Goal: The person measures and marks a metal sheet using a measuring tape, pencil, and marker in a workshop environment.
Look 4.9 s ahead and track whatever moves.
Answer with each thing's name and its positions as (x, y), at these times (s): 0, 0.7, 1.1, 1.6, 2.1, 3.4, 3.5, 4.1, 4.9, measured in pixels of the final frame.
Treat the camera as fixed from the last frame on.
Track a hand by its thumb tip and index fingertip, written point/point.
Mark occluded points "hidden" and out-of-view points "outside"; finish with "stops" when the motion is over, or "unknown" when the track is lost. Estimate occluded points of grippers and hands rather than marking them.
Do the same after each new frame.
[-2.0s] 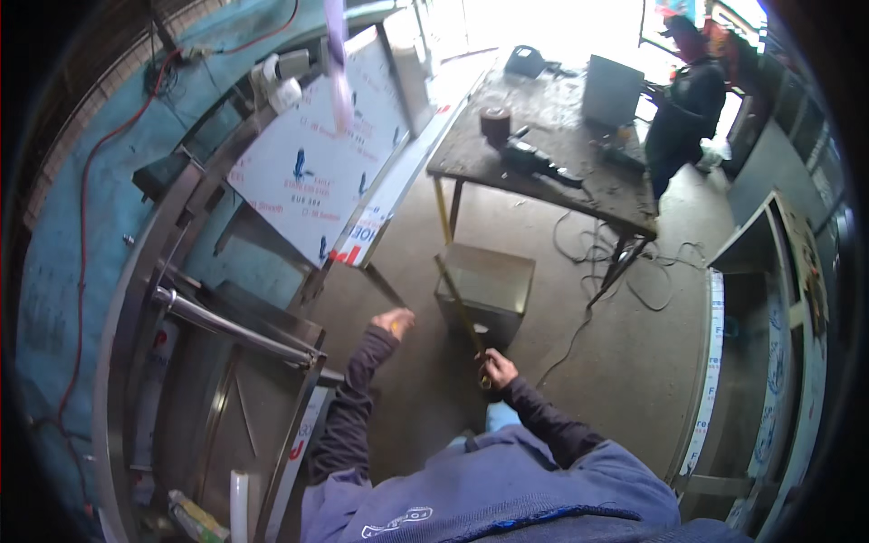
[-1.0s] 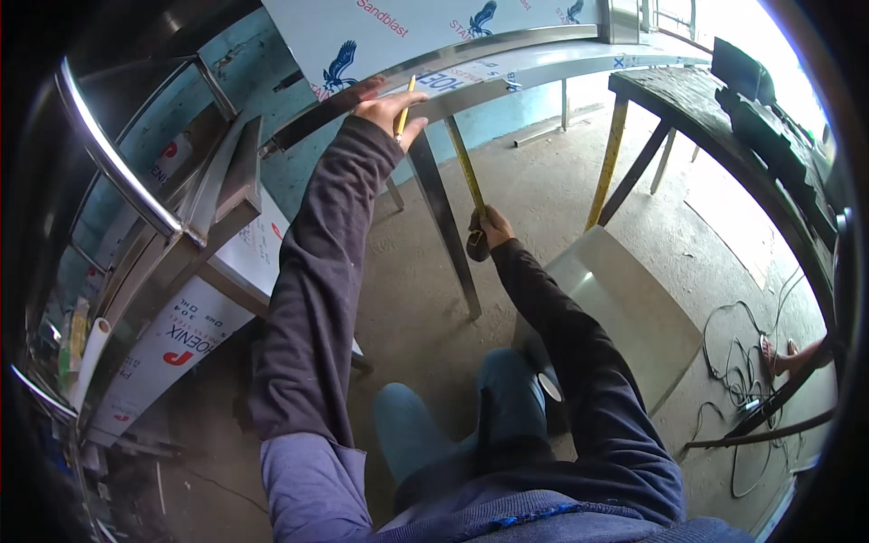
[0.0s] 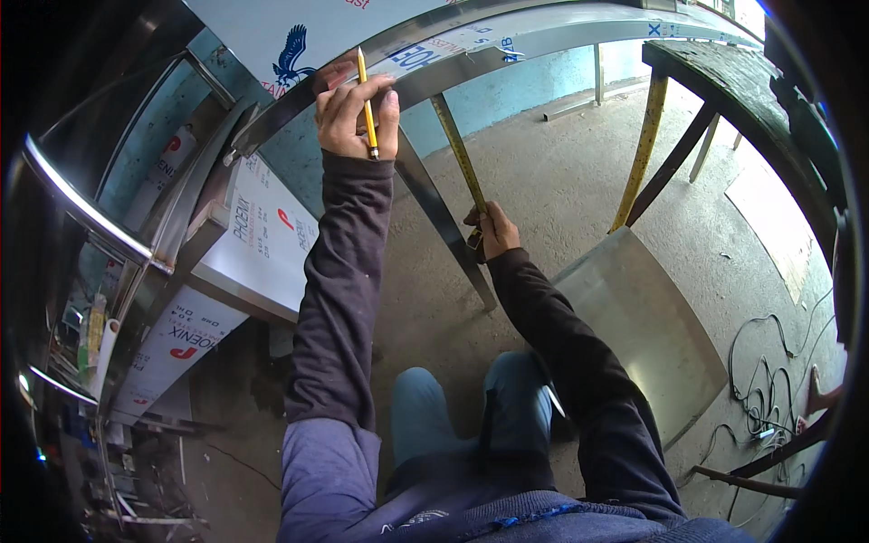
left hand: (393, 95)/(388, 83) (386, 92)/(381, 80) (421, 120)/(386, 80) (427, 113)/(379, 82) stops

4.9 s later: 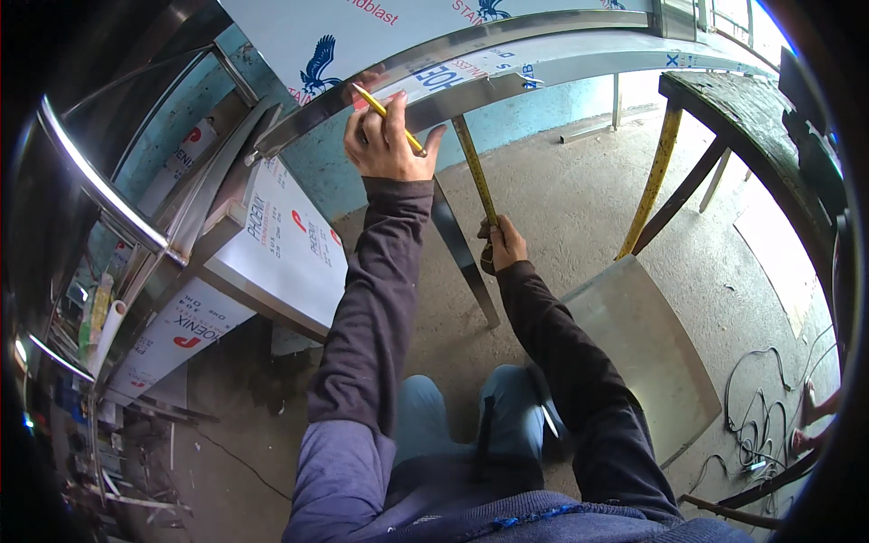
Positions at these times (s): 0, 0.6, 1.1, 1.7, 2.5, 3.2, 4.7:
yellow pencil: (390, 119) (386, 124) (387, 121) (358, 142) (416, 157) hidden (402, 384)
left hand: (443, 128)/(402, 98) (423, 131)/(400, 97) (447, 131)/(400, 98) (420, 144)/(373, 113) (436, 151)/(443, 134) (400, 349)/(395, 352) (405, 382)/(402, 385)

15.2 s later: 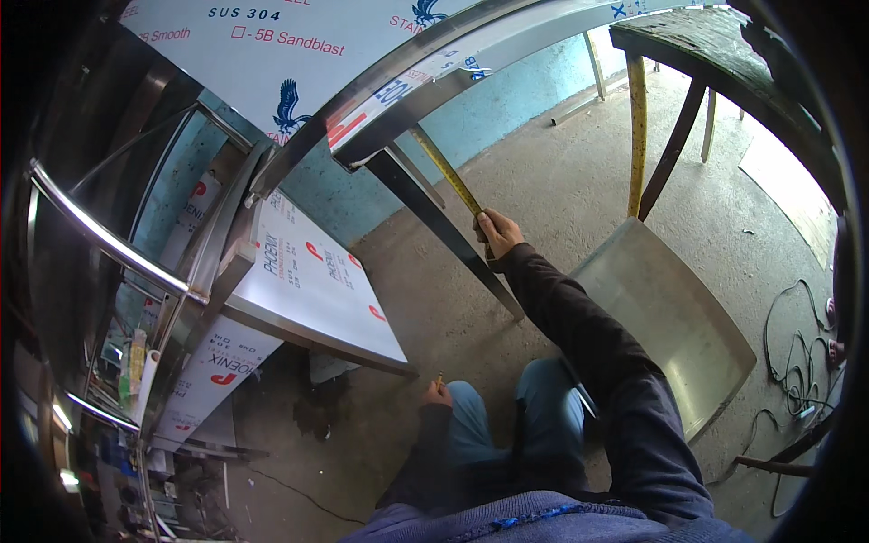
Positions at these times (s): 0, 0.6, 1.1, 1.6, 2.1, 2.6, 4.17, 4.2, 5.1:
yellow pencil: (440, 384) (438, 387) (443, 384) (441, 383) (445, 324) (359, 162) (409, 114) stops
left hand: (443, 384)/(439, 387) (441, 384)/(439, 386) (443, 385)/(440, 387) (443, 383)/(439, 388) (443, 322)/(442, 328) (379, 141)/(398, 133) (443, 113)/(414, 112) (443, 113)/(414, 112) (444, 106)/(414, 111)

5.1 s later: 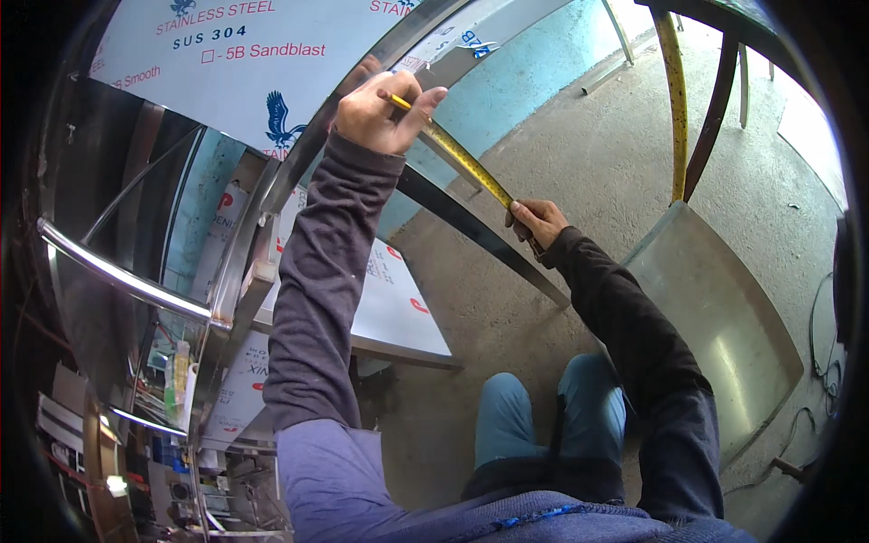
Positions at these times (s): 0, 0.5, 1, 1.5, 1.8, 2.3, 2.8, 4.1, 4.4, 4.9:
yellow tape measure: (482, 175) (478, 183) (508, 172) (478, 172) (476, 174) (478, 172) (477, 174) (478, 175) (481, 177) (577, 234)
yellow pencil: (403, 105) (378, 76) (362, 75) (387, 187) (398, 175) (404, 172) (408, 174) (410, 170) (407, 178) (456, 207)
left hand: (443, 96)/(411, 106) (406, 58)/(412, 69) (404, 49)/(400, 55) (402, 158)/(398, 157) (407, 155)/(406, 156) (415, 151)/(414, 153) (415, 152)/(413, 156) (415, 151)/(413, 155) (415, 152)/(413, 155) (479, 159)/(470, 153)
right hand: (512, 204)/(510, 224) (513, 212)/(514, 230) (543, 204)/(551, 225) (504, 201)/(503, 220) (504, 200)/(503, 218) (505, 199)/(505, 219) (505, 200)/(506, 221) (503, 201)/(504, 220) (506, 203)/(508, 224) (575, 178)/(571, 191)

